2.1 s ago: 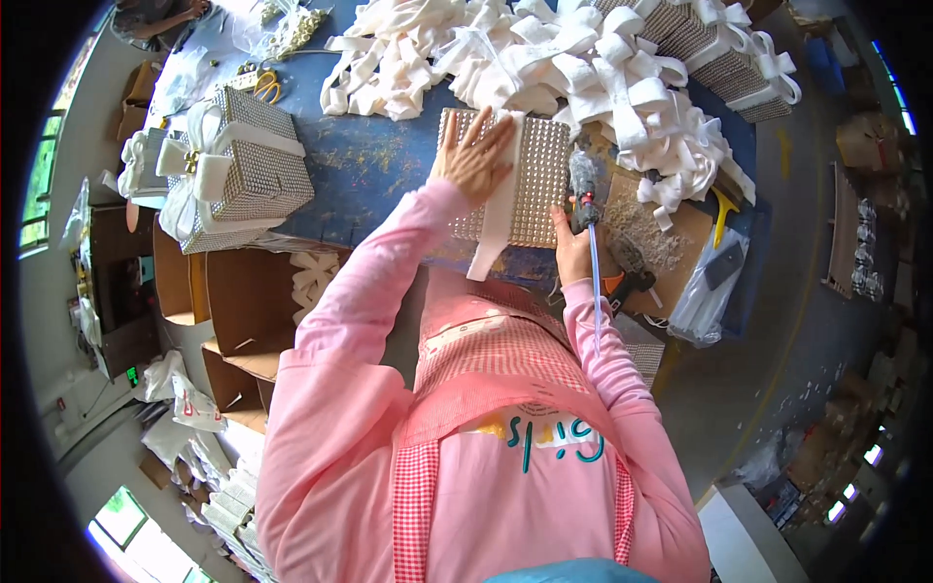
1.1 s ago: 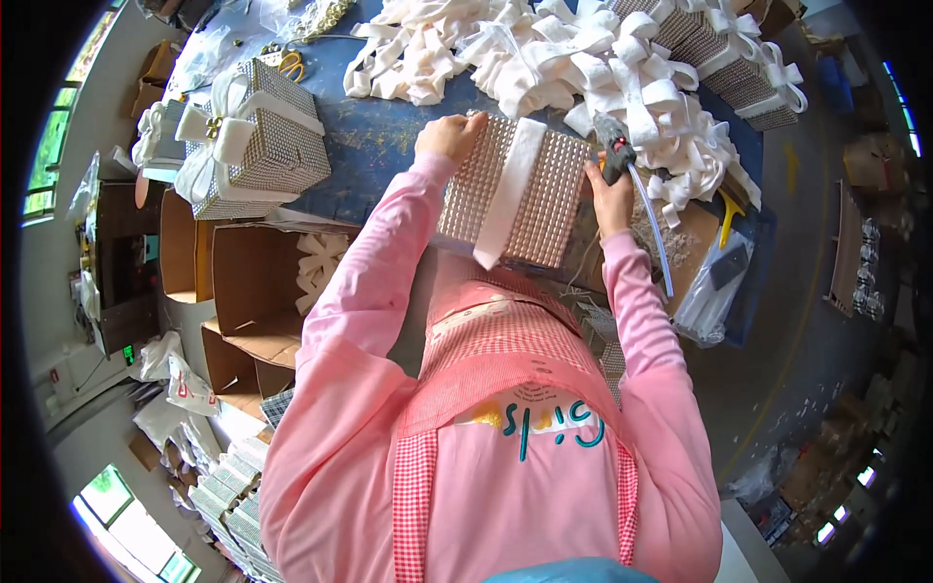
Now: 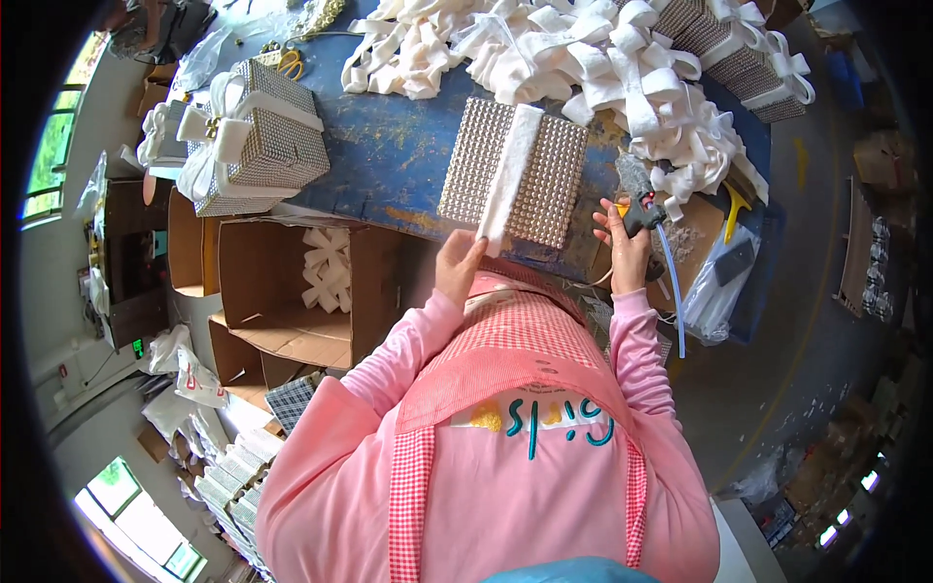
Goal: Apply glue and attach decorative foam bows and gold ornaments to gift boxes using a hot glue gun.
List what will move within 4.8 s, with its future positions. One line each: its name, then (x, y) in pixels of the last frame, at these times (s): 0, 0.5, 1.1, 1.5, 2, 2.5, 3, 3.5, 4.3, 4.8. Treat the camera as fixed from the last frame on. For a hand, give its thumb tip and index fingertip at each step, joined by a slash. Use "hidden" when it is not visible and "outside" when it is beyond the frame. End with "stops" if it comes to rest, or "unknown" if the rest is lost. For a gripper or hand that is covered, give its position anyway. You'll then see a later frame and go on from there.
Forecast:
silver beaded gift box: (513, 173) (513, 173) (513, 173) (513, 173) (513, 173) (513, 173) (510, 172) (515, 177) (519, 185) (526, 188)
gray hot glue gun: (637, 194) (637, 164) (602, 148) (603, 107) (573, 128) (610, 161) (600, 191) (595, 191) (607, 193) (642, 170)
white ribbon strip: (509, 176) (482, 150) (512, 76) (516, 76) (517, 70) (522, 130) (515, 178) (510, 181) (508, 188) (523, 182)
left hand: (485, 241)/(482, 242) (489, 138)/(491, 138) (516, 30)/(501, 21) (540, 20)/(518, 4) (533, 13)/outside (520, 162)/(499, 149) (498, 279)/(491, 268) (525, 143)/(529, 104) (430, 180)/(432, 160) (488, 214)/(502, 180)
right hand: (615, 208)/(619, 204) (620, 187)/(619, 178) (591, 187)/(609, 164) (589, 142)/(612, 133) (568, 148)/(583, 140) (598, 179)/(588, 174) (566, 207)/(582, 199) (560, 210)/(579, 204) (582, 213)/(588, 201) (617, 177)/(624, 169)

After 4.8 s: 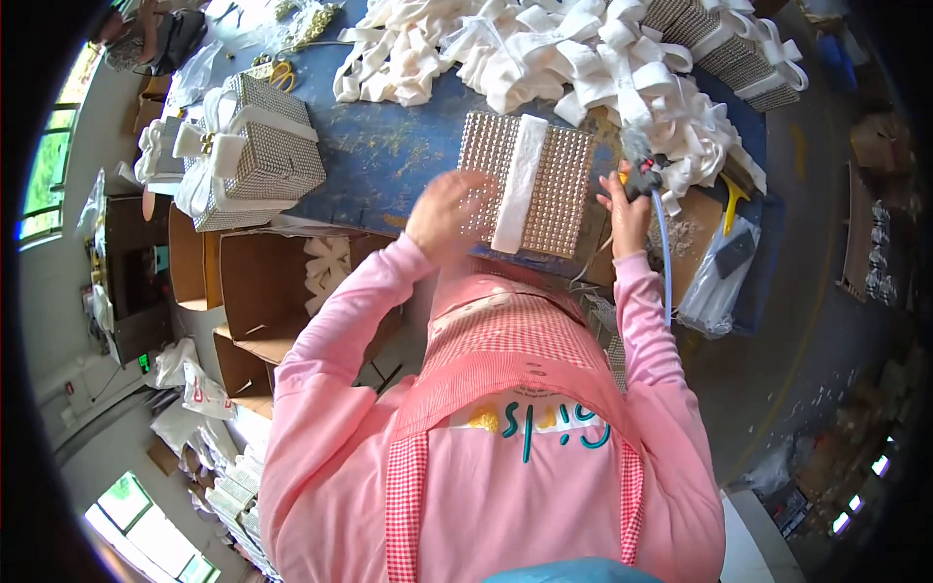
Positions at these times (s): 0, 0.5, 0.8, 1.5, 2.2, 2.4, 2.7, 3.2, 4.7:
gray hot glue gun: (639, 166) (651, 201) (603, 222) (583, 218) (627, 200) (622, 181) (619, 158) (590, 135) (597, 187)
white ribbon strip: (519, 184) (528, 171) (534, 157) (538, 158) (536, 143) (535, 117) (543, 100) (545, 92) (527, 187)
left hand: (485, 217)/(498, 183) (505, 225)/(521, 214) (516, 164)/(530, 173) (521, 161)/(538, 172) (523, 121)/(538, 132) (528, 92)/(536, 102) (539, 77)/(539, 80) (545, 60)/(540, 67) (515, 255)/(515, 256)
right hand: (614, 174)/(620, 166) (626, 216)/(628, 205) (595, 257)/(597, 239) (580, 249)/(595, 237) (616, 234)/(611, 218) (610, 215)/(614, 206) (607, 189)/(615, 183) (582, 158)/(590, 164) (579, 201)/(594, 205)

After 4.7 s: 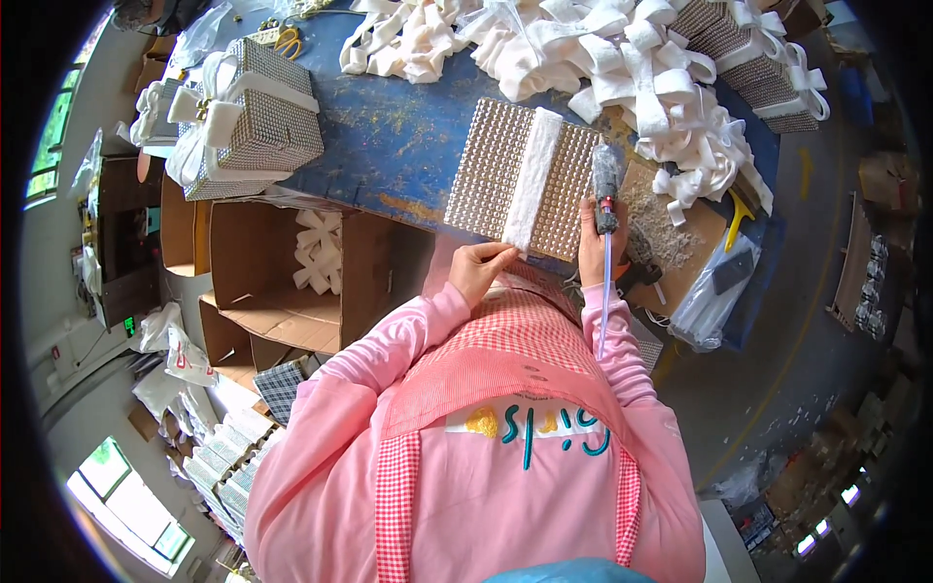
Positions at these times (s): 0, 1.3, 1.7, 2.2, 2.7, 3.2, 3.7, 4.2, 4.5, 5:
gray hot glue gun: (605, 189) (610, 195) (619, 203) (656, 235) (686, 302) (671, 296) (663, 302) (668, 270) (671, 282) (669, 260)
white ribbon strip: (532, 181) (532, 178) (534, 178) (556, 191) (580, 205) stops
white ribbon strip: hidden hidden hidden hidden hidden hidden hidden hidden (481, 7) outside
left hand: (512, 250)/(512, 251) (459, 211)/(462, 210) (459, 222)/(462, 192) (532, 112)/(535, 104) (540, 93)/(530, 89) (474, 69)/(462, 74) (502, 63)/(497, 66) (478, 39)/(479, 41) (489, 21)/(485, 22) outside
right hand: (585, 202)/(599, 208) (586, 209)/(603, 206) (595, 214)/(601, 214) (632, 238)/(635, 233) (674, 299)/(667, 294) (663, 292)/(658, 290) (651, 302)/(647, 301) (658, 270)/(653, 267) (660, 279)/(656, 275) (658, 258)/(653, 253)

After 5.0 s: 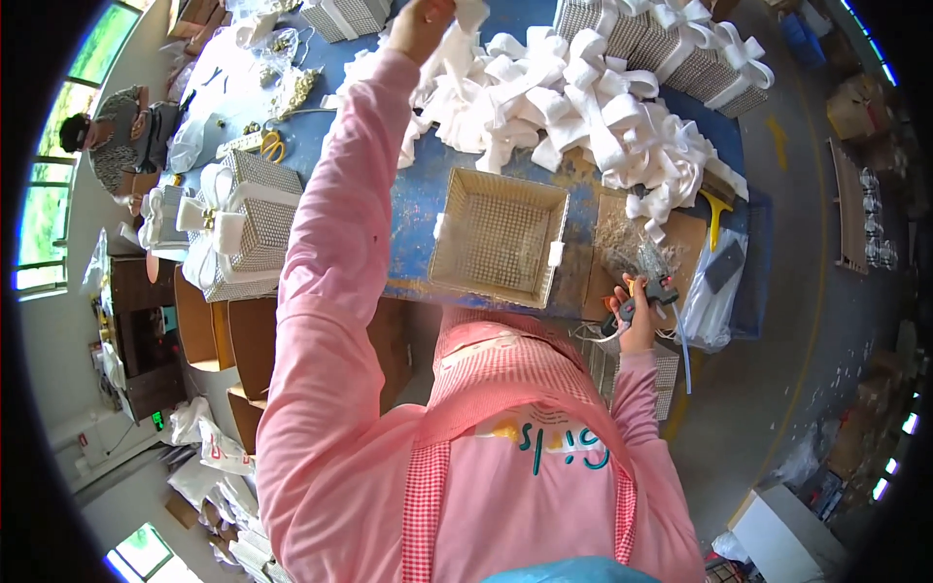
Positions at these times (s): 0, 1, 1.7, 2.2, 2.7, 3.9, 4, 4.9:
gray hot glue gun: (653, 281) (704, 255) (575, 337) (548, 349) (540, 294) (544, 284) (530, 283) (495, 265)
white ribbon strip: (461, 36) (602, 250) (494, 278) (435, 315) (440, 319) (461, 323) (469, 324) (490, 302)
left hand: (447, 14)/(448, 7) (522, 202)/(529, 194) (449, 204)/(445, 180) (394, 258)/(388, 227) (441, 327)/(442, 308) (459, 330)/(450, 294) (467, 330)/(459, 290) (487, 310)/(482, 294)
right hand: (641, 282)/(637, 279) (660, 280)/(668, 264) (541, 358)/(554, 348) (529, 366)/(536, 363) (539, 301)/(545, 323) (533, 301)/(535, 310) (506, 313)/(514, 302) (502, 279)/(513, 267)

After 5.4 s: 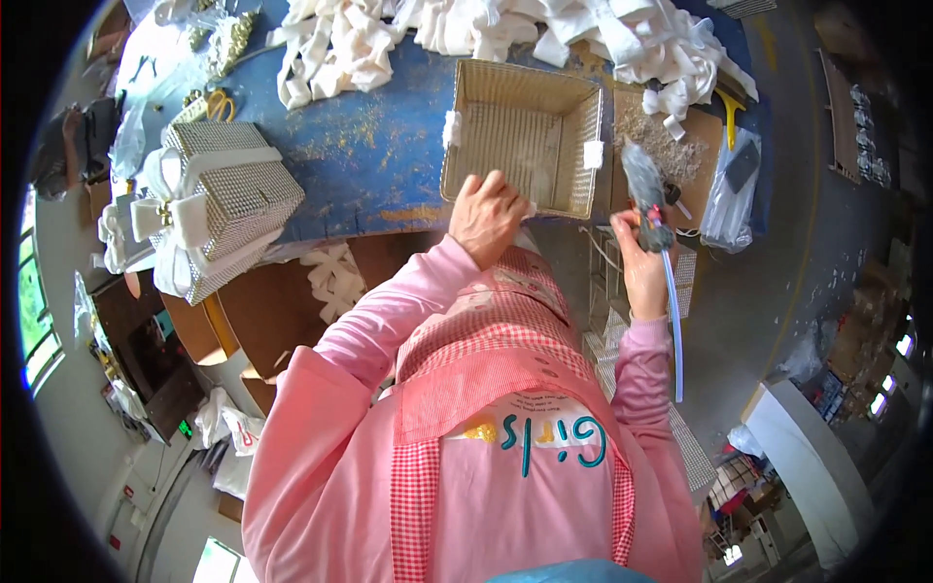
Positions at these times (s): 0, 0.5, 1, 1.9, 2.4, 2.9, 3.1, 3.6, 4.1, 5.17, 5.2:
silver beaded gift box: (525, 138) (514, 133) (508, 146) (508, 146) (508, 146) (508, 146) (508, 146) (508, 146) (508, 146) (510, 132) (510, 129)
gray hot glue gun: (647, 200) (676, 274) (660, 256) (636, 183) (626, 95) (586, 67) (571, 71) (571, 74) (611, 118) (586, 156) (586, 157)
white ribbon strip: (525, 213) (510, 148) (517, 128) (461, 202) (519, 41) (497, 12) (501, 10) (478, 16) (492, 201) (498, 167) (499, 163)
left hand: (518, 213)/(520, 204) (532, 70)/(533, 55) (508, 194)/(496, 186) (464, 155)/(479, 145) outside outside outside outside (476, 221)/(490, 214) (534, 99)/(530, 56) (536, 102)/(533, 58)
right hand: (618, 220)/(633, 216) (642, 284)/(650, 284) (630, 272)/(638, 268) (621, 212)/(616, 211) (612, 133)/(635, 108) (580, 94)/(604, 90) (568, 93)/(587, 91) (565, 96)/(582, 94) (589, 136)/(587, 128) (558, 170)/(570, 174) (559, 171)/(571, 175)

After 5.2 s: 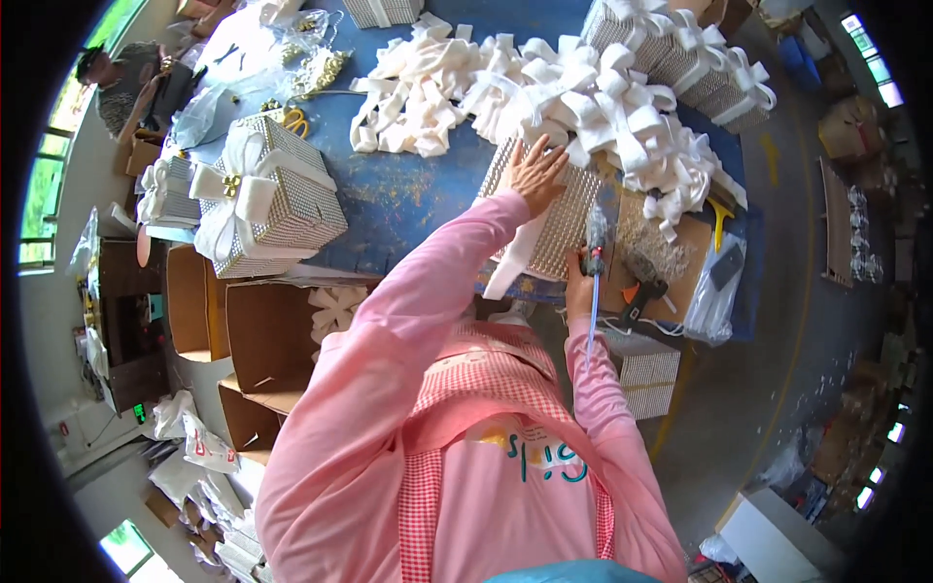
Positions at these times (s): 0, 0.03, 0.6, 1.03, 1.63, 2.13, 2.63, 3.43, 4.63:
silver beaded gift box: (538, 213) (539, 211) (536, 210) (530, 224) stops
gray hot glue gun: (595, 242) (595, 242) (605, 246) (630, 217) (630, 231) (631, 283) (639, 326) (629, 297) (617, 273)
white ribbon strip: hidden hidden hidden (517, 241) (524, 217) stops
left hand: (563, 188)/(567, 154) (564, 191)/(568, 156) (471, 252)/(467, 221) (499, 180)/(488, 168) (441, 207)/(440, 215) (517, 281)/(509, 283) (506, 287)/(507, 282) (499, 270)/(496, 265) (493, 272)/(489, 268)
right hand: (570, 249)/(579, 256) (571, 251)/(580, 257) (584, 253)/(588, 257) (603, 230)/(609, 229) (606, 232)/(608, 231) (608, 281)/(610, 279) (617, 322)/(619, 319) (607, 299)/(611, 294) (592, 273)/(595, 271)

